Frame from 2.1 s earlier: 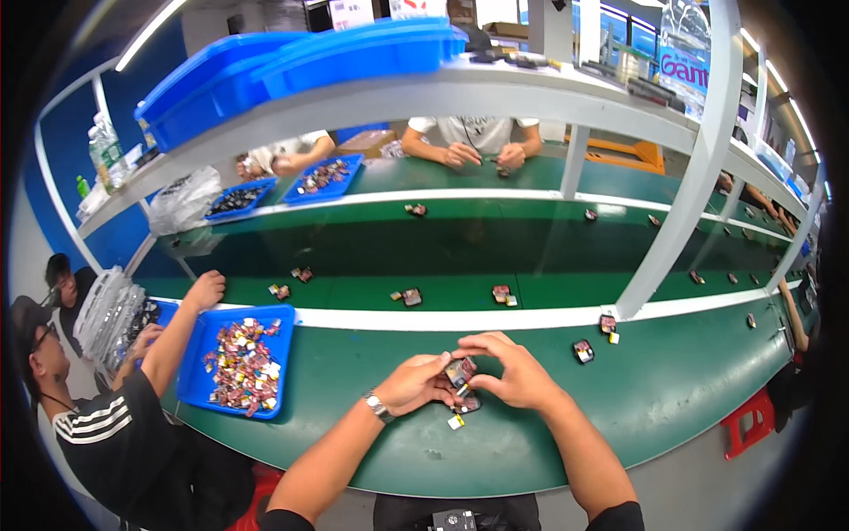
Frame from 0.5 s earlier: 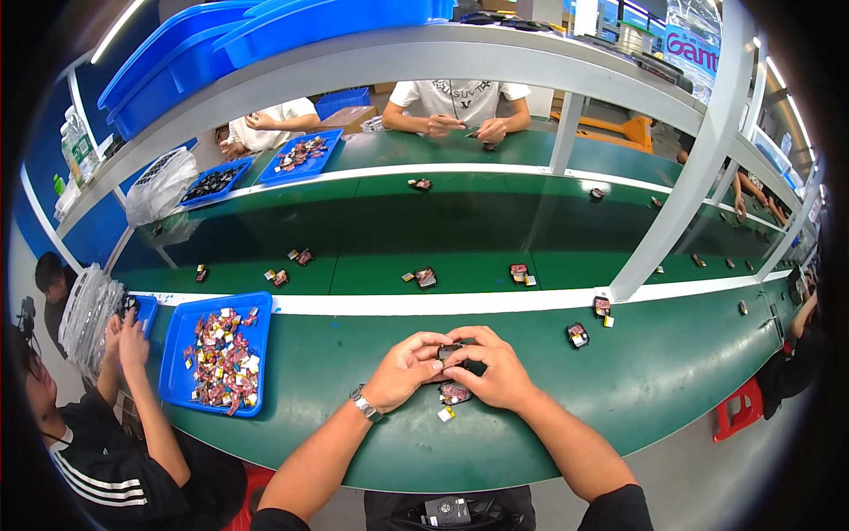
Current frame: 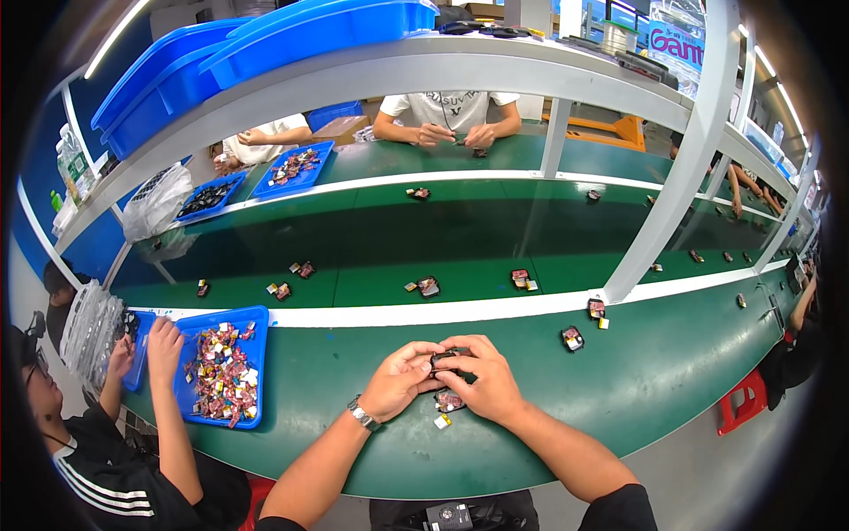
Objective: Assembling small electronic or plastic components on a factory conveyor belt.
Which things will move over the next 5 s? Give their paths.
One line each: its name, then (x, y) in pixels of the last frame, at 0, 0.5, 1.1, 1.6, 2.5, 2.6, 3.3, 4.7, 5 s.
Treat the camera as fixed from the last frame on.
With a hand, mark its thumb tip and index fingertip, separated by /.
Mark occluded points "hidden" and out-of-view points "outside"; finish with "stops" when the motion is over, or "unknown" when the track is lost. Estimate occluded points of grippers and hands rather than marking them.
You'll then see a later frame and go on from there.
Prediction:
small black module with red circuit board: (442, 362) (439, 360) (439, 361) (438, 362) (418, 273) (419, 270) (416, 283) stops
small black module with red circuit board: (427, 287) (427, 287) (427, 287) (427, 287) (427, 287) (427, 287) (412, 391) (412, 372) (414, 372)
left hand: (428, 363)/(440, 348) (427, 364)/(437, 350) (429, 362)/(438, 345) (433, 362)/(439, 346) (412, 269)/(412, 262) (412, 269)/(411, 262) (421, 351)/(442, 360) (437, 376)/(445, 349) (435, 375)/(444, 350)
right hand: (443, 375)/(441, 365) (445, 377)/(437, 363) (448, 372)/(446, 362) (451, 370)/(446, 358) (475, 307)/(492, 282) (473, 304)/(491, 280) (449, 378)/(436, 335) (446, 374)/(445, 368) (446, 375)/(445, 369)

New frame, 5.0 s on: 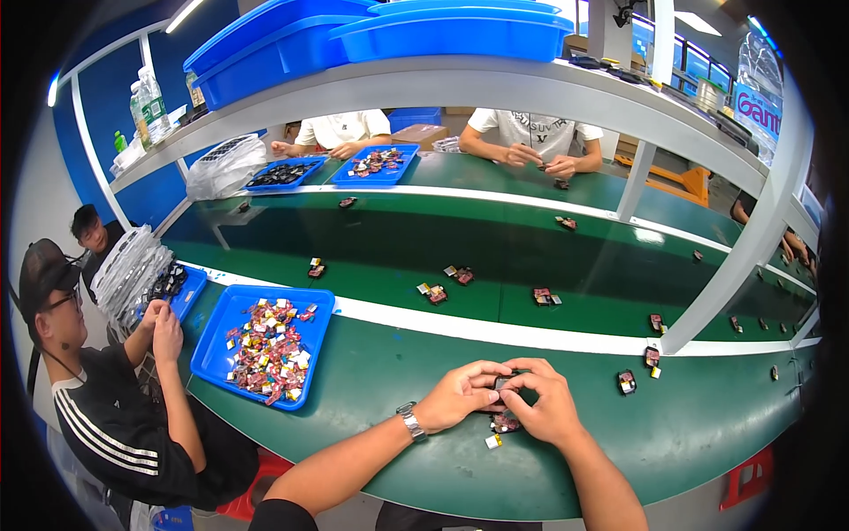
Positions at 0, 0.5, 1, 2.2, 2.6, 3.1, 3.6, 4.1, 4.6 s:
small black module with red circuit board: (504, 386) (511, 384) (514, 384) (513, 381) (511, 383) (516, 390) (518, 386) (500, 359) (466, 298)
small black module with red circuit board: (435, 295) (435, 295) (435, 295) (435, 295) (435, 295) (435, 295) (435, 295) (435, 295) (546, 309)
left hand: (496, 394)/(508, 372) (491, 387)/(504, 372) (487, 388)/(501, 372) (485, 379)/(495, 364) (488, 381)/(496, 365) (489, 379)/(495, 366) (485, 380)/(493, 365) (470, 342)/(473, 334) (449, 289)/(449, 278)
right hand: (507, 396)/(507, 390) (504, 399)/(502, 390) (502, 395)/(501, 385) (504, 387)/(503, 377) (502, 388)/(502, 378) (498, 387)/(503, 376) (496, 386)/(502, 377) (499, 372)/(504, 354) (519, 314)/(537, 292)

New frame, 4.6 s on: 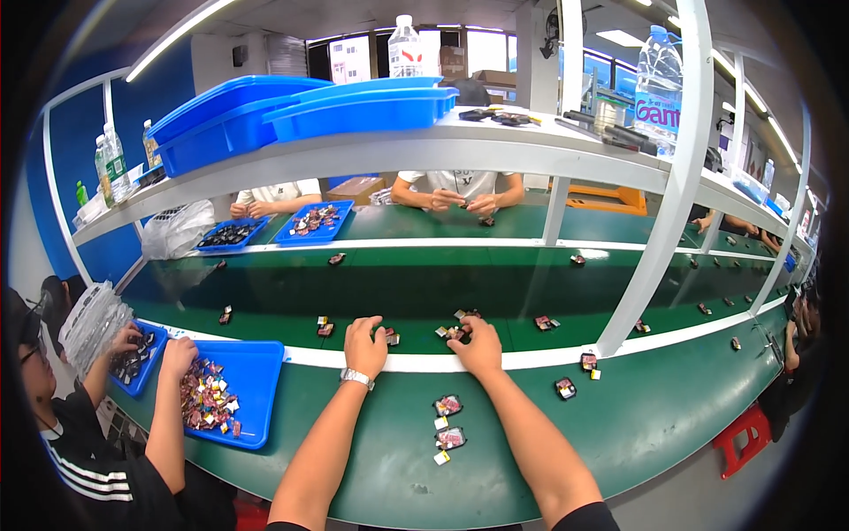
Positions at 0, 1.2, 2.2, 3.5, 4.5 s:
small black module with red circuit board: (390, 336) (478, 330) stops
small black module with red circuit board: (455, 333) (430, 403) stops
left hand: (379, 332)/(377, 322) (425, 395)/(436, 385) stops
right hand: (447, 346)/(460, 323) (445, 406)/(439, 397) (436, 410)/(436, 404) (436, 407)/(429, 397) (438, 400)/(437, 394)

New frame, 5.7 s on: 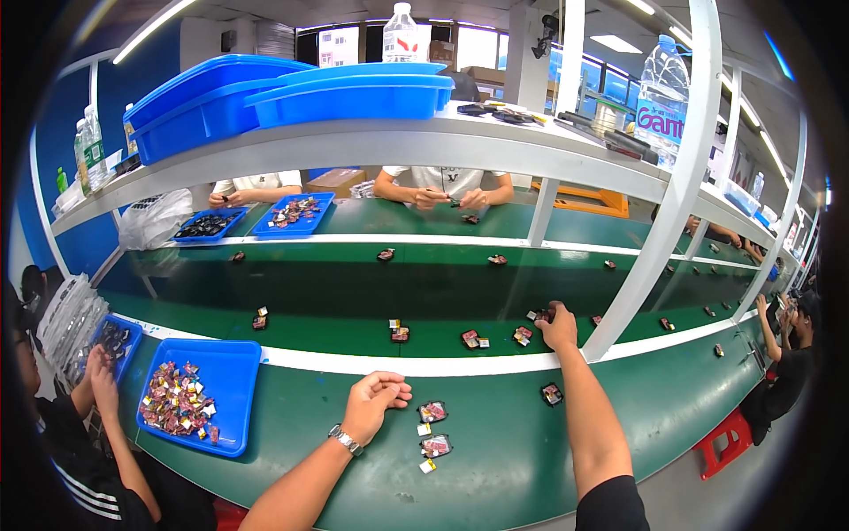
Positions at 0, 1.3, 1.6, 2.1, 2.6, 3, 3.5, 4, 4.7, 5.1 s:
small black module with red circuit board: (545, 315) (424, 413) (429, 413) (433, 415) (441, 412) stops
left hand: (396, 387)/(401, 380) (415, 402)/(424, 392) (420, 407)/(428, 395) (416, 410)/(428, 393) (412, 404)/(426, 395) stops
right hand: (538, 325)/(551, 306) (435, 417)/(433, 408) (439, 422)/(438, 413) (430, 422)/(426, 416) (427, 418)/(424, 410) (428, 418)/(423, 405) (428, 418)/(423, 406) (429, 415)/(426, 400) (426, 413)/(428, 404) (426, 408)/(429, 403)

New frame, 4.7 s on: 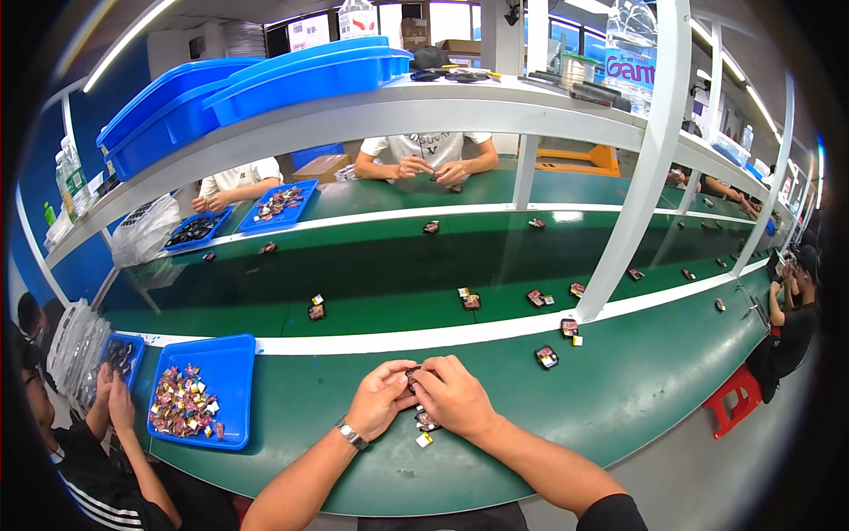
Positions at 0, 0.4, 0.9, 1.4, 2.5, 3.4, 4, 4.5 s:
small black module with red circuit board: (414, 378) (418, 377) (380, 350) (536, 291) stops
small black module with red circuit board: (471, 301) (471, 301) (471, 301) hidden (414, 381) stops
left hand: (405, 377)/(414, 366) (405, 375)/(413, 364) (378, 356)/(380, 340) (389, 362)/(395, 354) (406, 375)/(417, 363) (410, 382)/(415, 362) (406, 378)/(415, 365) (403, 377)/(412, 364)
right hand: (419, 386)/(419, 377) (418, 381)/(420, 375) (396, 358)/(400, 339) (446, 302)/(461, 281) (422, 385)/(423, 370) (426, 383)/(424, 377) (423, 393)/(420, 385) (420, 388)/(413, 380)

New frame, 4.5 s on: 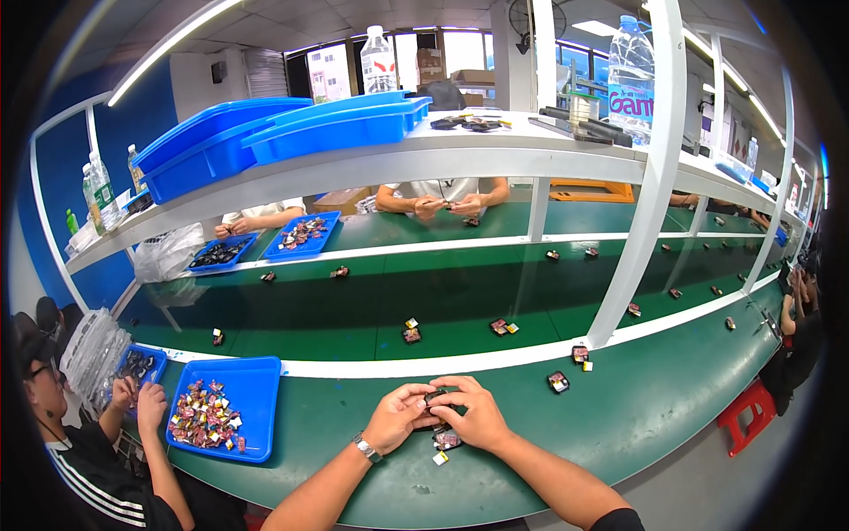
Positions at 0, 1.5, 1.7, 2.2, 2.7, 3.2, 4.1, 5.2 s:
small black module with red circuit board: (435, 398) (438, 399) (435, 397) (437, 401) (451, 400) (401, 330) (419, 333) (419, 333)
small black module with red circuit board: (411, 335) (411, 335) (411, 335) (411, 335) (411, 335) (411, 335) (440, 407) (439, 404)
left hand: (422, 400)/(432, 389) (423, 400)/(430, 389) (422, 399)/(430, 389) (427, 401)/(435, 392) (423, 395)/(426, 387) (395, 326)/(391, 322) (434, 397)/(449, 395) (439, 412)/(446, 392)
right hand: (438, 410)/(433, 403) (440, 404)/(438, 397) (437, 408)/(435, 400) (441, 410)/(439, 401) (441, 410)/(443, 378) (471, 356)/(485, 338) (460, 413)/(444, 387) (449, 413)/(450, 409)

